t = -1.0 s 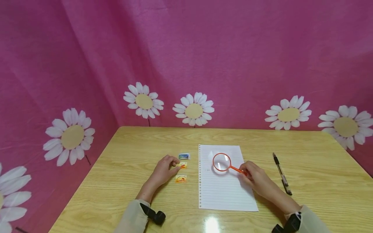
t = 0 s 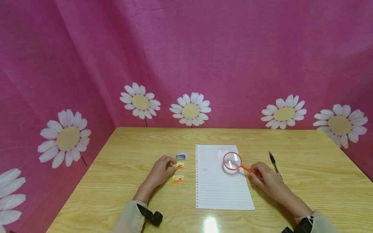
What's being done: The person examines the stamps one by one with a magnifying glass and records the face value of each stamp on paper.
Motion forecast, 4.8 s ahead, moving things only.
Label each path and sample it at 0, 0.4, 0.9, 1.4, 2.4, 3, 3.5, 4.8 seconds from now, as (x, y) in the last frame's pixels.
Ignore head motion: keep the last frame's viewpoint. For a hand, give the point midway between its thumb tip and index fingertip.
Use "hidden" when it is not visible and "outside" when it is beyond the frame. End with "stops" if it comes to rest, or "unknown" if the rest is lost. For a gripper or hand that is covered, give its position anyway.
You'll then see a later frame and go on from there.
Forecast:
orange magnifying glass: (238, 164) (246, 164) (252, 165) (256, 165) (258, 161) (257, 161) (258, 162) (256, 164)
right hand: (250, 170) (258, 171) (264, 172) (268, 172) (267, 169) (266, 169) (266, 172) (263, 176)

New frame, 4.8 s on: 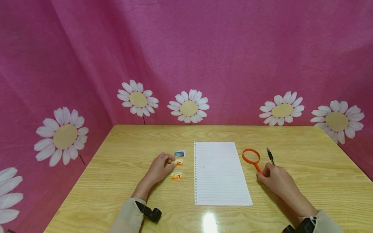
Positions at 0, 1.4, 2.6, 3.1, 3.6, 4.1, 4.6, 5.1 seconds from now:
black pen: (272, 159) (272, 159) (280, 169) (278, 169) (280, 168) (286, 170) (282, 171) (286, 174)
left hand: (178, 161) (181, 163) (197, 182) (202, 191) stops
right hand: (261, 172) (268, 157) (266, 152) (267, 152) (270, 150) (268, 152) (272, 153) (275, 154)

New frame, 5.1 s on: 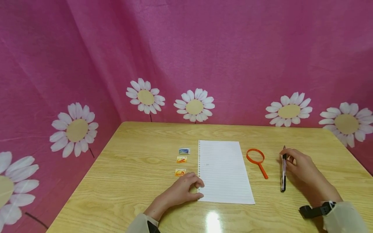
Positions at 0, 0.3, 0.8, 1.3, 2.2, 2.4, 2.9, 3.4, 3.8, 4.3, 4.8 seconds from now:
black pen: (284, 170) (282, 162) (302, 150) (305, 140) (295, 154) (290, 156) (279, 157) (266, 158) (255, 158) (245, 157) (240, 157)
right hand: (280, 155) (279, 149) (282, 145) (285, 145) (271, 154) (267, 155) (258, 158) (248, 159) (240, 161) (231, 160) (228, 160)

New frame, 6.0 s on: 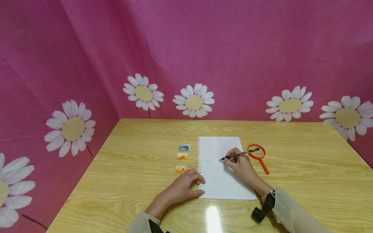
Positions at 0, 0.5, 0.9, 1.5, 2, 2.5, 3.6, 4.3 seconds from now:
black pen: (240, 154) (240, 153) (240, 153) (242, 153) (241, 153) (241, 153) (243, 153) (249, 153)
right hand: (227, 157) (228, 157) (227, 157) (229, 156) (228, 156) (229, 157) (229, 155) (234, 155)

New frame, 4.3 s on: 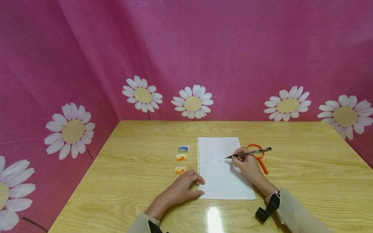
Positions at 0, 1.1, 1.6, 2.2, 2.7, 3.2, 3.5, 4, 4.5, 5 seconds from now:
black pen: (248, 153) (280, 156) (296, 158) (313, 159) (312, 159) (311, 159) (311, 159) (295, 162) (290, 158) (286, 161)
right hand: (233, 155) (254, 153) (267, 153) (281, 155) (281, 152) (282, 149) (282, 148) (285, 148) (291, 144) (281, 144)

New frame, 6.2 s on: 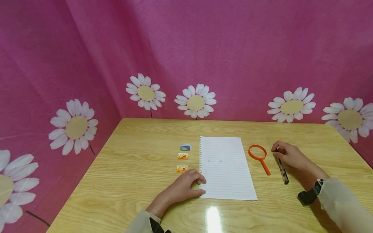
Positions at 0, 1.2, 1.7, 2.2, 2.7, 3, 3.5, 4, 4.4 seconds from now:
black pen: (280, 165) (288, 155) stops
left hand: (207, 185) (205, 178) (190, 156) (186, 147) stops
right hand: (271, 150) (273, 150) (271, 153) (269, 158) (266, 165) (264, 167) (265, 167) (267, 167) (268, 166)

